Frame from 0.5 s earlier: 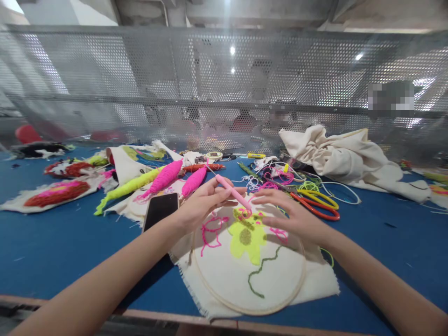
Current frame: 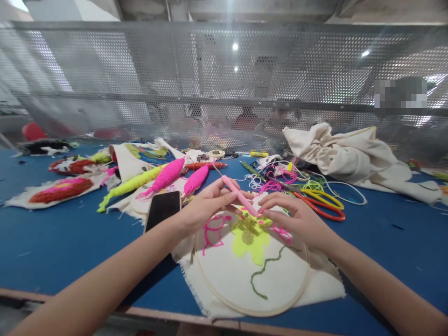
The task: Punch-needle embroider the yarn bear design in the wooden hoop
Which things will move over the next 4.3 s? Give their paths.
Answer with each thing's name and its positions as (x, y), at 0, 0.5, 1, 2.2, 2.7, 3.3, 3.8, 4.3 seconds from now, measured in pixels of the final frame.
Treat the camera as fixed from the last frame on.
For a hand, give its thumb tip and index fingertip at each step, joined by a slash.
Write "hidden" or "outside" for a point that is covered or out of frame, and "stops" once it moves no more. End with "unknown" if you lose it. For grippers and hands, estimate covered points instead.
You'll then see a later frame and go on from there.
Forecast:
wooden embroidery hoop with bear fabric: (251, 257) (251, 257) (251, 257) (248, 249) (251, 239) (243, 233) stops
pink punch needle: (239, 196) (239, 196) (239, 200) (276, 190) (281, 184) (315, 174) (305, 179) (314, 179)
left hand: (240, 192)/(238, 192) (242, 193)/(240, 193) (232, 200)/(244, 202) (215, 196)/(201, 204) (230, 198)/(222, 199) (220, 206)/(213, 176) (220, 207)/(214, 180) (224, 206)/(216, 182)
right hand: (264, 213)/(261, 215) (262, 214)/(258, 209) (262, 193)/(252, 207) (273, 183)/(275, 190) (280, 180)/(278, 189) (308, 177)/(307, 170) (297, 188)/(297, 174) (299, 190)/(306, 182)

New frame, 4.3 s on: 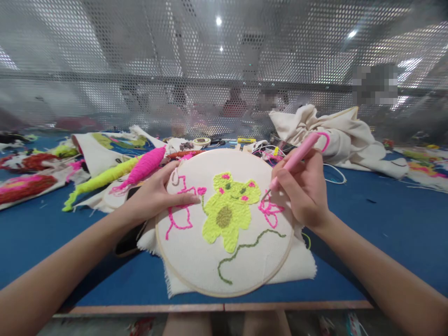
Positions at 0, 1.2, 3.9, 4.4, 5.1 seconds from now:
wooden embroidery hoop with bear fabric: (225, 221) (224, 221) hidden hidden (217, 232)
pink punch needle: (294, 160) (296, 165) (275, 196) (276, 195) (258, 190)
right hand: (279, 172)/(286, 163) (277, 182)/(288, 169) (253, 200)/(262, 206) (254, 200)/(263, 207) (247, 204)/(254, 209)

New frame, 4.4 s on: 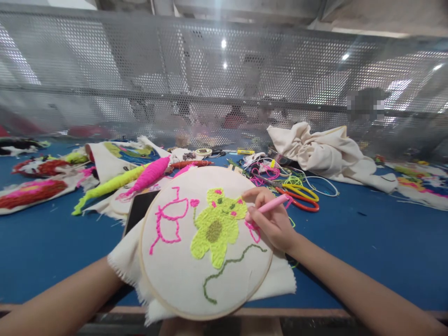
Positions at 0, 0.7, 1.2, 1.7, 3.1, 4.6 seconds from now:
pink punch needle: (270, 205) (254, 200) (272, 193) (276, 190) (267, 201) (280, 189)
right hand: (249, 209)/(257, 216) (243, 213)/(250, 218) (259, 202)/(255, 208) (265, 198)/(257, 205) (252, 216)/(252, 213) (262, 202)/(258, 206)

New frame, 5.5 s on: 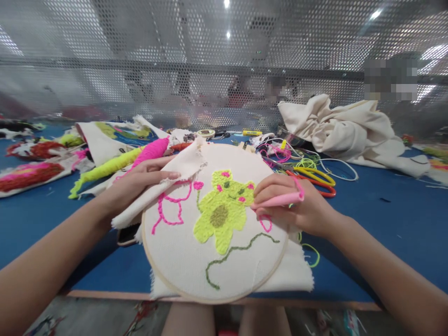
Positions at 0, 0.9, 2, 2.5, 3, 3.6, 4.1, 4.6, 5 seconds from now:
wooden embroidery hoop with bear fabric: (216, 222) (212, 224) (210, 224) (206, 227) (203, 230) (201, 230) (205, 227) stops
pink punch needle: (279, 201) (278, 195) (277, 191) (279, 187) (276, 189) (272, 194) (280, 187) (274, 190) (278, 189)
right hand: (262, 209)/(258, 210) (257, 212)/(255, 211) (257, 208)/(255, 206) (253, 201)/(253, 200) (251, 205)/(247, 206) (248, 208)/(251, 208) (256, 204)/(254, 205) (249, 210)/(249, 210) (256, 210)/(255, 211)

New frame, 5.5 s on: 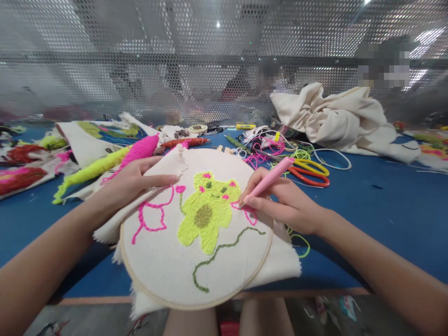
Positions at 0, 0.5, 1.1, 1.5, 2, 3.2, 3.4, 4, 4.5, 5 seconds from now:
wooden embroidery hoop with bear fabric: (197, 225) (195, 224) (196, 207) (194, 210) (202, 215) stops
pink punch needle: (268, 180) (269, 187) (288, 196) (293, 213) (281, 173) (301, 208) (303, 208) (308, 206) (293, 203) (292, 220)
left hand: (181, 177)/(180, 167) (179, 176)/(179, 164) (163, 169)/(165, 148) (165, 169)/(169, 150) (177, 172)/(179, 163) (179, 171)/(179, 158) (178, 171)/(179, 157) (174, 172)/(177, 152) (173, 171)/(176, 153) (172, 171)/(176, 157)
right hand: (247, 201)/(243, 204) (250, 207)/(248, 209) (253, 201)/(251, 199) (253, 208)/(254, 200) (260, 173)/(263, 184) (265, 206)/(261, 200) (265, 207)/(261, 203) (268, 205)/(265, 201) (256, 202)/(253, 201) (256, 214)/(251, 202)

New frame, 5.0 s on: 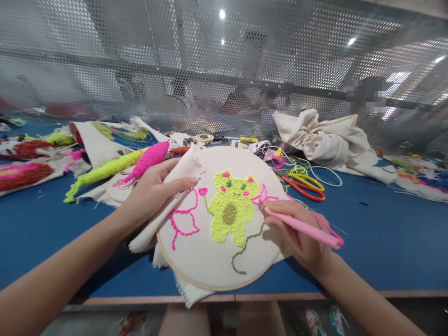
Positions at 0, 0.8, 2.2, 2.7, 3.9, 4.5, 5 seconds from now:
pink punch needle: (303, 228) (313, 233) (318, 233) (280, 219) (304, 208) (311, 200) (306, 207)
right hand: (270, 221)/(267, 210) (275, 227)/(271, 217) (281, 231)/(276, 217) (263, 220)/(260, 217) (274, 215)/(276, 211) (286, 213)/(277, 209) (279, 217)/(271, 214)

